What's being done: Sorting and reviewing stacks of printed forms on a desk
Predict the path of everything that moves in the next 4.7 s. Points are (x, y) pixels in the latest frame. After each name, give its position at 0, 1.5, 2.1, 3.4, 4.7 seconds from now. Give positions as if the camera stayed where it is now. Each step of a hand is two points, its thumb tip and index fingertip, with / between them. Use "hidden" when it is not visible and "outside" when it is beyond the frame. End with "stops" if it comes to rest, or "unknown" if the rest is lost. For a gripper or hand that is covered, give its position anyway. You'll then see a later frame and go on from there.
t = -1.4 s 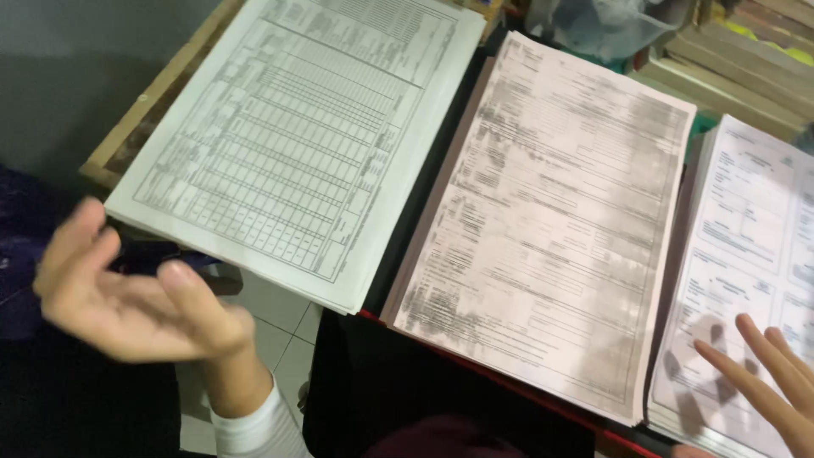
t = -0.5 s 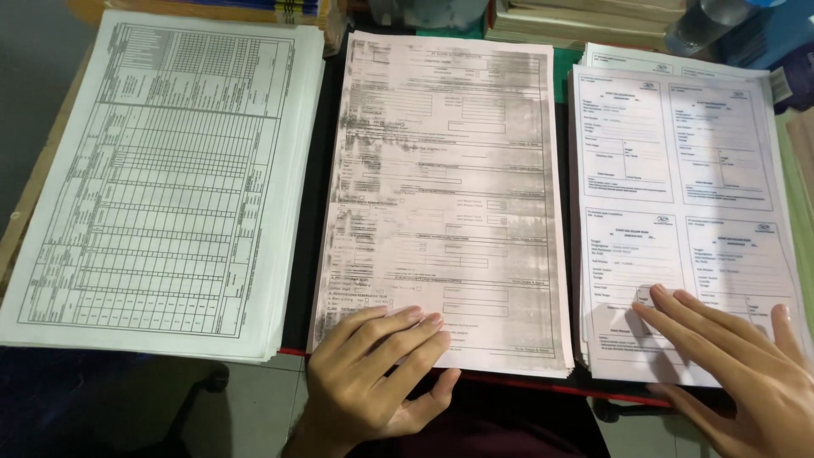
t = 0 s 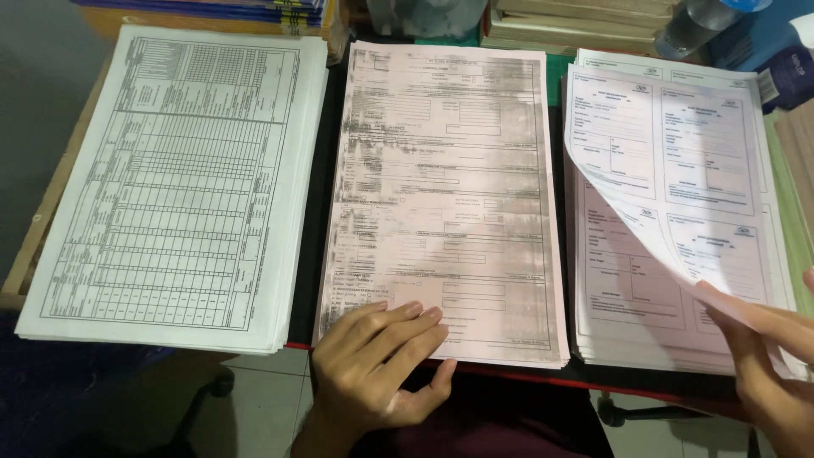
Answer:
pink four-panel form sheet: (664, 204) (456, 203) (431, 201) (422, 189) (335, 221)
left hand: (455, 351)/(444, 331) (369, 349)/(341, 287) (391, 334)/(371, 288) (422, 366)/(389, 306) (397, 361)/(386, 301)
right hand: (722, 311)/(714, 291) (558, 310)/(564, 238) (528, 335)/(525, 258) (506, 343)/(513, 270) (546, 363)/(567, 275)

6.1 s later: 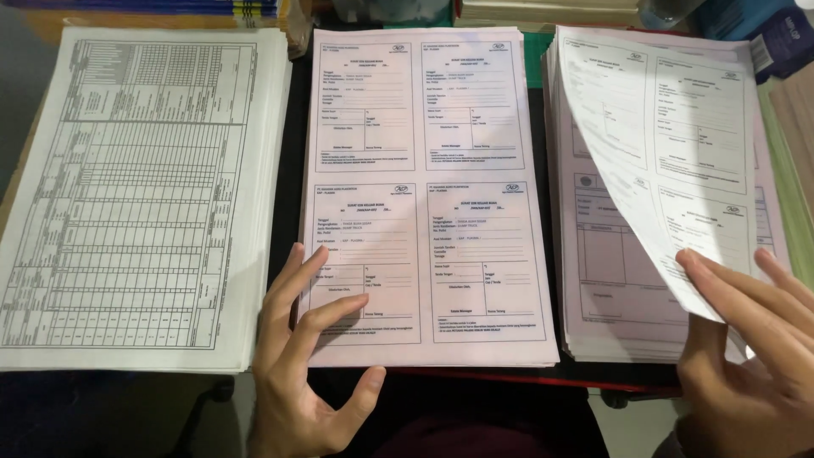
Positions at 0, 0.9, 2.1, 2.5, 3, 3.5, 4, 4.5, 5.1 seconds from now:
white four-panel form sheet: (664, 176) (456, 199) (32, 222) (66, 220) (37, 212) (88, 187) (113, 179) stops
pink two-table form sheet: (610, 261) (610, 261) (610, 261) (610, 261) (610, 261) (610, 261) (610, 261) (667, 185) (673, 173)
left hand: (377, 364)/(361, 302) (419, 358)/(424, 346) (23, 398)/(26, 373) (27, 398)/(28, 372) outside outside (331, 401)/(309, 382) (393, 355)/(381, 351) (379, 356)/(376, 352)
right hand: (710, 302)/(693, 259) (518, 327)/(495, 342) (462, 363)/(462, 336) (466, 362)/(465, 332) (456, 355)/(456, 336) (458, 355)/(461, 339) (583, 356)/(590, 331) (569, 332)/(584, 269) (707, 285)/(690, 266)

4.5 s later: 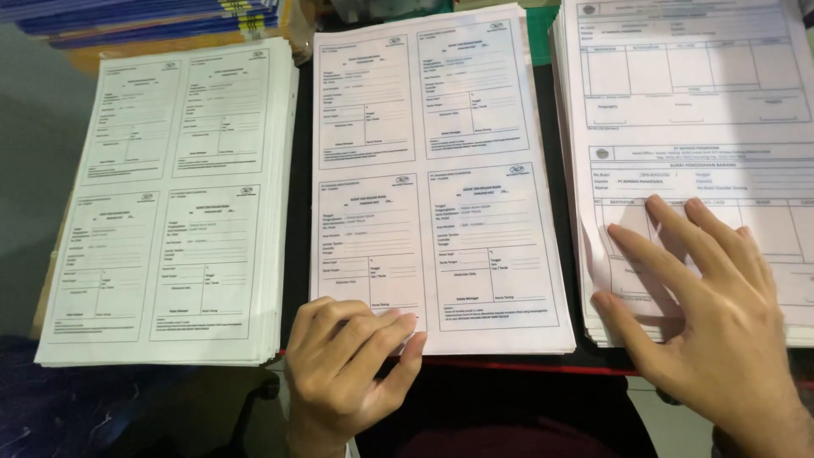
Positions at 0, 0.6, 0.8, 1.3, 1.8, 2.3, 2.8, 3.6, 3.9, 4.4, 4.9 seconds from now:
pink two-table form sheet: (697, 140) (709, 125) (672, 125) (465, 175) (446, 167) (423, 167) (437, 168) stops
white grid form sheet: hidden (697, 154) (697, 154) (697, 154) (697, 154) (697, 154) (697, 154) (707, 148) (722, 140) (701, 154) (717, 133)
left hand: (421, 326)/(410, 324) (407, 327)/(405, 325) (404, 321)/(404, 321) (410, 376)/(344, 350) (413, 356)/(379, 322) (407, 353)/(358, 315) (394, 350)/(367, 309) (372, 339)/(373, 290) (378, 340)/(378, 294) (378, 349)/(372, 300) (395, 362)/(363, 330)
right hand: (602, 301)/(614, 236) (751, 242)/(728, 223) (690, 249)/(679, 222) (456, 344)/(423, 310) (496, 372)/(499, 281) (505, 356)/(503, 281) (595, 311)/(609, 230) (709, 300)/(691, 206) (776, 274)/(761, 237) (746, 297)/(711, 249) (806, 274)/(783, 254)

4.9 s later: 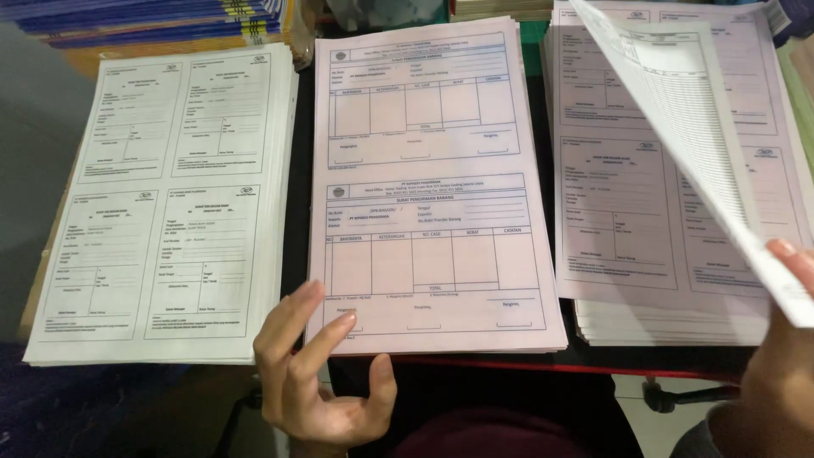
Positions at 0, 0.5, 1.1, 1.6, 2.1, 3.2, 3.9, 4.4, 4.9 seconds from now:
white grid form sheet: (693, 140) (504, 181) (440, 189) (195, 257) (171, 214) (172, 199) (176, 190) stops
pink four-panel form sheet: (649, 159) (649, 159) (649, 159) (649, 159) (649, 159) (649, 159) (666, 146) (673, 161) (679, 158)
left hand: (382, 355)/(351, 323) (479, 334)/(506, 323) (427, 370)/(416, 305) (102, 378)/(112, 377) (123, 355)/(108, 333) (63, 325)/(6, 326) (402, 354)/(379, 321) (415, 348)/(389, 302) (401, 355)/(374, 295)
right hand: (780, 275)/(758, 256) (520, 312)/(506, 314) (508, 320)/(502, 313) (512, 316)/(519, 281) (513, 293)/(518, 269) (585, 293)/(585, 273) (604, 323)/(611, 245) (646, 345)/(623, 273) (712, 281)/(697, 261)

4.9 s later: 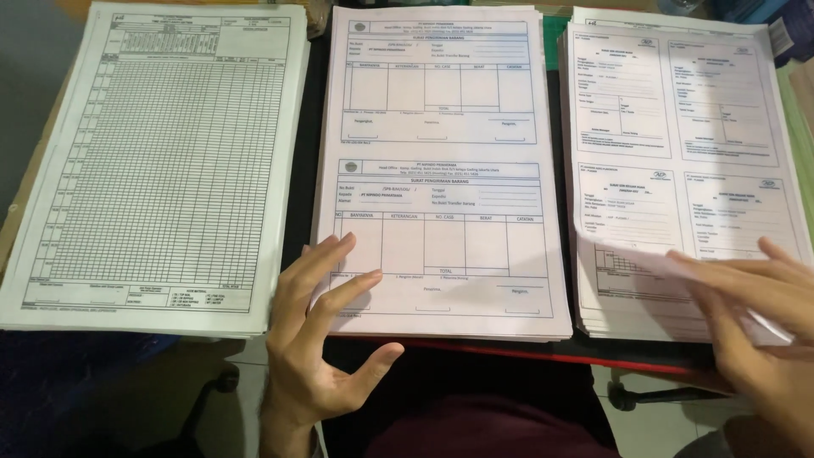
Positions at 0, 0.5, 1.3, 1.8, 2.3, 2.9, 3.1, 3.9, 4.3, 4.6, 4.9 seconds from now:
pink four-panel form sheet: (677, 165) (606, 150) (474, 174) (446, 163) (431, 159) (426, 155) (433, 149) stops
white grid form sheet: (649, 286) (649, 286) (649, 286) (649, 286) (649, 286) (649, 286) (649, 286) (649, 286) (677, 160) stops
left hand: (400, 342)/(376, 279) (405, 346)/(358, 250) (408, 352)/(384, 275) (390, 342)/(372, 264) (389, 330)/(369, 261) (375, 334)/(351, 264) (369, 325)/(351, 266) (360, 310)/(362, 261) stops
right hand: (697, 286)/(686, 265) (585, 268)/(575, 281) (495, 383)/(495, 268) (521, 356)/(526, 250) (498, 347)/(512, 255) (540, 322)/(562, 234) (590, 293)/(608, 214) (593, 273)/(595, 205) (584, 277)/(594, 203) (608, 272)/(622, 198) (684, 312)/(657, 239)

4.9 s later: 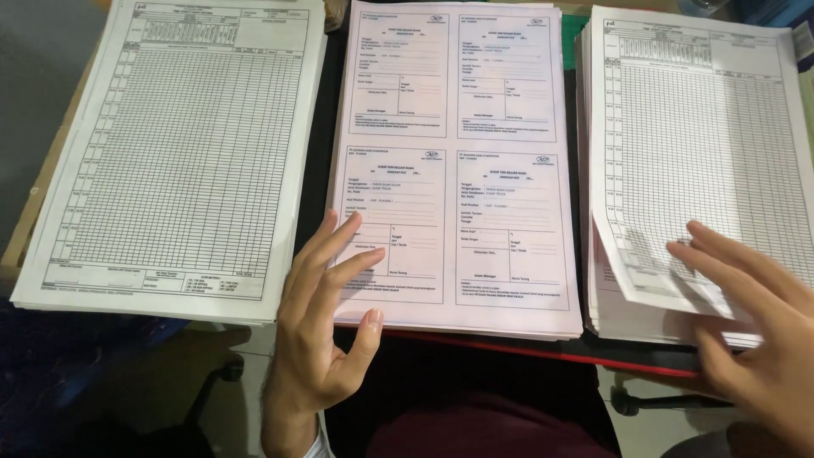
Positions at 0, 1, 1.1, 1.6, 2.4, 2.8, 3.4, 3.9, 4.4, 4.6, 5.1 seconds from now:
white grid form sheet: (702, 163) (690, 168) (684, 172) (645, 174) (451, 192) (233, 204) (192, 166) (191, 167) (175, 159) stops
left hand: (377, 309)/(380, 258) (382, 315)/(382, 259) (382, 318)/(382, 263) (410, 340)/(376, 284) (453, 353)/(459, 307) (134, 342)/(193, 308) (132, 306)/(97, 267) (27, 288)/outside (93, 316)/(35, 303) (360, 335)/(352, 316) (427, 320)/(421, 301)
right hand: (703, 320)/(678, 245) (719, 294)/(705, 274) (724, 291)/(709, 275) (667, 303)/(657, 310) (538, 308)/(529, 314) (523, 305)/(544, 274) (535, 285)/(545, 261) (538, 282)/(544, 259) (533, 284)/(540, 255) (587, 292)/(593, 266) (591, 325)/(608, 247)

